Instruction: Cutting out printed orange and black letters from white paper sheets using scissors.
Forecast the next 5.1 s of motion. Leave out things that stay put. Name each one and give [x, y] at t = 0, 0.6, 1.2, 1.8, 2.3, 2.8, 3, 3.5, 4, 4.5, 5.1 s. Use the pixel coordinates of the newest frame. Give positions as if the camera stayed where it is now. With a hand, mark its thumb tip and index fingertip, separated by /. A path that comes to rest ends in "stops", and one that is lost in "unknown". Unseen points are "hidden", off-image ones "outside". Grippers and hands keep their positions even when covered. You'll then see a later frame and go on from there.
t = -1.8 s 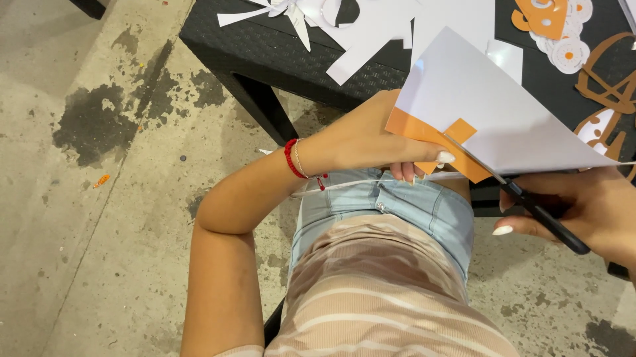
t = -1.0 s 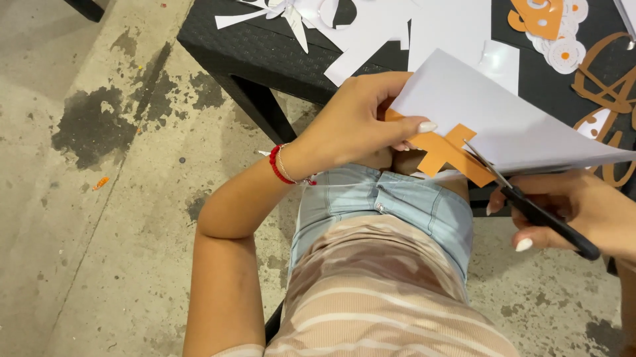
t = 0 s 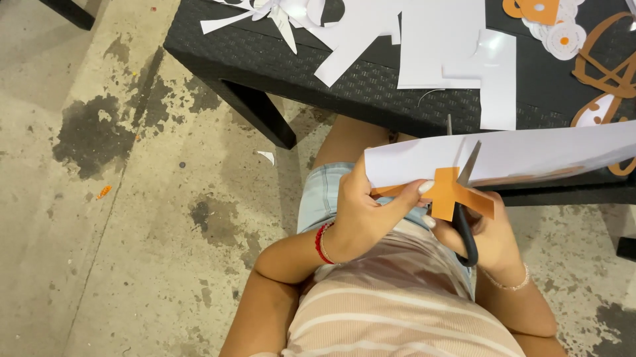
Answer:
black-handled scissors: [458, 203] [454, 200] [452, 190] [458, 101] [434, 54] [547, 64] [556, 108] [461, 172] [461, 172] [459, 170] [462, 161]
orange paper letter t: [443, 191] [441, 188] [441, 182] [446, 83] [425, 28] [425, 110] [422, 120] [435, 153] [433, 155] [434, 153] [437, 143]
white sheet with orange letters "al": [537, 157] [534, 148] [531, 137] [536, 41] [464, 53] stops
small squarish white paper offcut: hidden hidden hidden hidden outside [465, 67] [481, 87] [493, 113] [492, 117] [492, 117] [505, 115]
left hand: [425, 188]/[411, 156] [420, 185]/[405, 150] [422, 176]/[407, 146] [427, 77]/[407, 72] [410, 22]/[392, 14] [425, 93]/[403, 56] [429, 119]/[423, 125] [435, 152]/[430, 162] [430, 153]/[431, 158] [430, 152]/[429, 156] [446, 146]/[441, 134]
right hand: [439, 221]/[446, 225] [427, 208]/[421, 195] [419, 197]/[432, 212] [420, 116]/[445, 145] [406, 60]/[418, 72] [467, 93]/[496, 81] [480, 117]/[506, 110] [430, 196]/[439, 189] [428, 192]/[439, 178] [430, 186]/[435, 176] [435, 180]/[435, 177]

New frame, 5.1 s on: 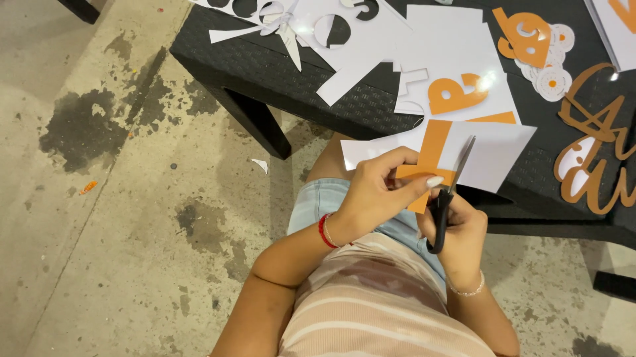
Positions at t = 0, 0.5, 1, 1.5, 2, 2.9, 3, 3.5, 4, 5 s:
black-handled scissors: [448, 192] [429, 202] [432, 214] [428, 208] [428, 209] [428, 206] [427, 206] [426, 210] [442, 203] [432, 211]
orange paper letter t: [425, 174] [419, 149] [401, 163] [399, 167] [400, 167] [401, 166] [401, 167] [403, 159] [416, 188] [421, 196]
small squarish white paper offcut: [489, 155] [456, 138] [447, 183] [444, 187] [446, 190] [445, 188] [445, 189] [454, 179] [474, 180] [467, 171]
left hand: [433, 178]/[430, 166] [406, 153]/[407, 140] [396, 166]/[400, 140] [392, 169]/[395, 135] [393, 170]/[399, 137] [391, 170]/[401, 137] [392, 170]/[402, 139] [399, 159]/[395, 144] [407, 189]/[415, 182] [418, 189]/[413, 193]
right hand: [422, 207]/[422, 205] [418, 236]/[394, 209] [420, 245]/[414, 237] [410, 240]/[412, 228] [414, 243]/[414, 234] [407, 235]/[414, 229] [407, 235]/[415, 230] [415, 244]/[403, 228] [414, 227]/[410, 222] [409, 238]/[414, 232]

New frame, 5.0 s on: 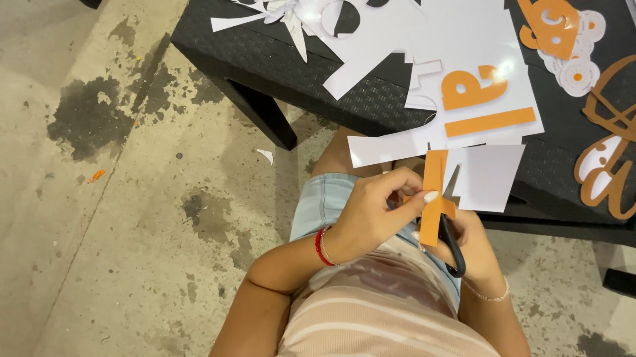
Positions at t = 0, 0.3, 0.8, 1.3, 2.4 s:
black-handled scissors: [442, 213] [445, 207] [445, 206] [438, 208] [456, 201]
orange paper letter t: [432, 201] [434, 200] [434, 201] [433, 198] [447, 187]
small squarish white paper offcut: [483, 177] [482, 171] [483, 170] [484, 171] [497, 168]
left hand: [430, 194]/[424, 198] [432, 194]/[424, 202] [433, 191]/[425, 199] [434, 189]/[425, 195] [464, 231]/[512, 257]
right hand: [418, 240]/[423, 234] [418, 233]/[416, 206] [416, 229]/[419, 215] [414, 230]/[416, 215] [425, 216]/[427, 214]

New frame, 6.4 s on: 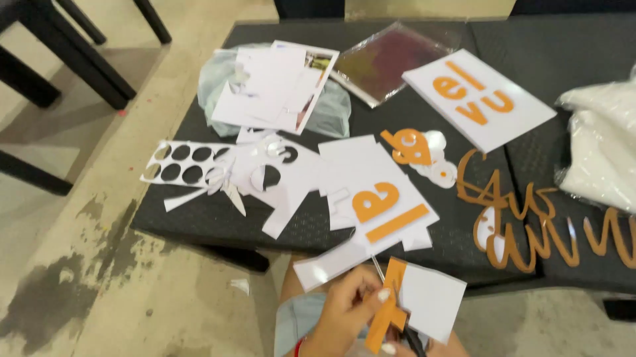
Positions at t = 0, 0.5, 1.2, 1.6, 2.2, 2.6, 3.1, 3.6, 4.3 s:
black-handled scissors: [402, 319] [416, 342] [406, 331] [406, 339] [405, 331] [406, 327] [402, 322] [402, 319] [394, 278]
orange paper letter t: [387, 309] [378, 336] [379, 340] [375, 345] [376, 340] [377, 336] [374, 334] [374, 331] [377, 287]
small squarish white paper offcut: [431, 300] [431, 305] [414, 291] [419, 304] [414, 295] [412, 291] [410, 289] [408, 287] [399, 248]
left hand: [387, 287]/[377, 296] [377, 314]/[369, 324] [372, 321]/[357, 341] [373, 321]/[352, 339] [372, 317]/[351, 335] [373, 313]/[351, 332] [368, 304]/[352, 323] [362, 290]/[347, 317] [366, 254]/[354, 277]
right hand: [385, 348]/[392, 331] outside/[397, 356] outside/[385, 345] outside [386, 354]/outside [385, 345]/[393, 347] [384, 343]/[391, 345] [382, 339]/[389, 342] [380, 301]/[392, 309]

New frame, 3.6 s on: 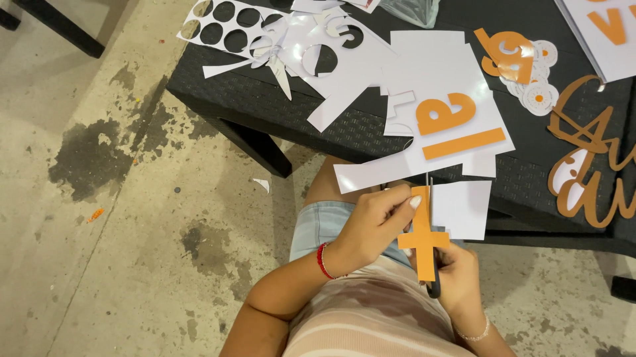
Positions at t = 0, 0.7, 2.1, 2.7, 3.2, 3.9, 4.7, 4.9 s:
black-handled scissors: [433, 241] [438, 201] outside [606, 147] [571, 148] [571, 150] [566, 152] [566, 146]
orange paper letter t: [422, 239] [430, 203] [540, 43] [525, 43] stops
small squarish white paper offcut: [461, 209] [458, 170] [434, 137] [436, 147] [346, 84] [349, 143] [325, 80] [325, 80]
left hand: [416, 199]/[391, 221] [424, 166]/[403, 186] [413, 244]/[412, 249] [434, 161]/[440, 135] [360, 88]/[353, 94] [352, 129]/[350, 109] [368, 137]/[371, 114] [384, 177]/[397, 151]
right hand: [407, 253]/[413, 258] [415, 220]/[426, 229] [597, 29]/[622, 25] outside/[585, 132] [593, 153]/[557, 132] [590, 154]/[554, 133] [590, 148]/[547, 133] [585, 144]/[544, 132]

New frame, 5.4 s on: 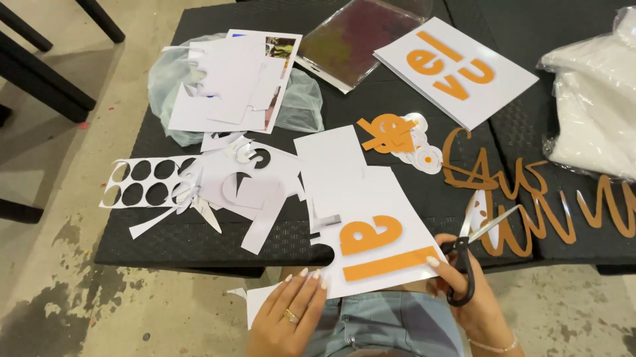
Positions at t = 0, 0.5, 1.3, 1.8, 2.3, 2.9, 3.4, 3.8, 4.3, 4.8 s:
black-handled scissors: [462, 243] [447, 251] [457, 270] [417, 309] [421, 307] [422, 298] stops
white sheet with orange letters "al": [370, 233] [355, 241] [354, 236] [334, 224] [337, 238] stops
right hand: [429, 253]/[428, 245] [429, 287]/[422, 253] [414, 281]/[423, 268] [398, 332]/[392, 312] [397, 330]/[397, 317] [399, 321]/[404, 319] [399, 322]/[408, 323] [398, 323]/[408, 321] [404, 333]/[405, 324] [400, 326]/[409, 323]

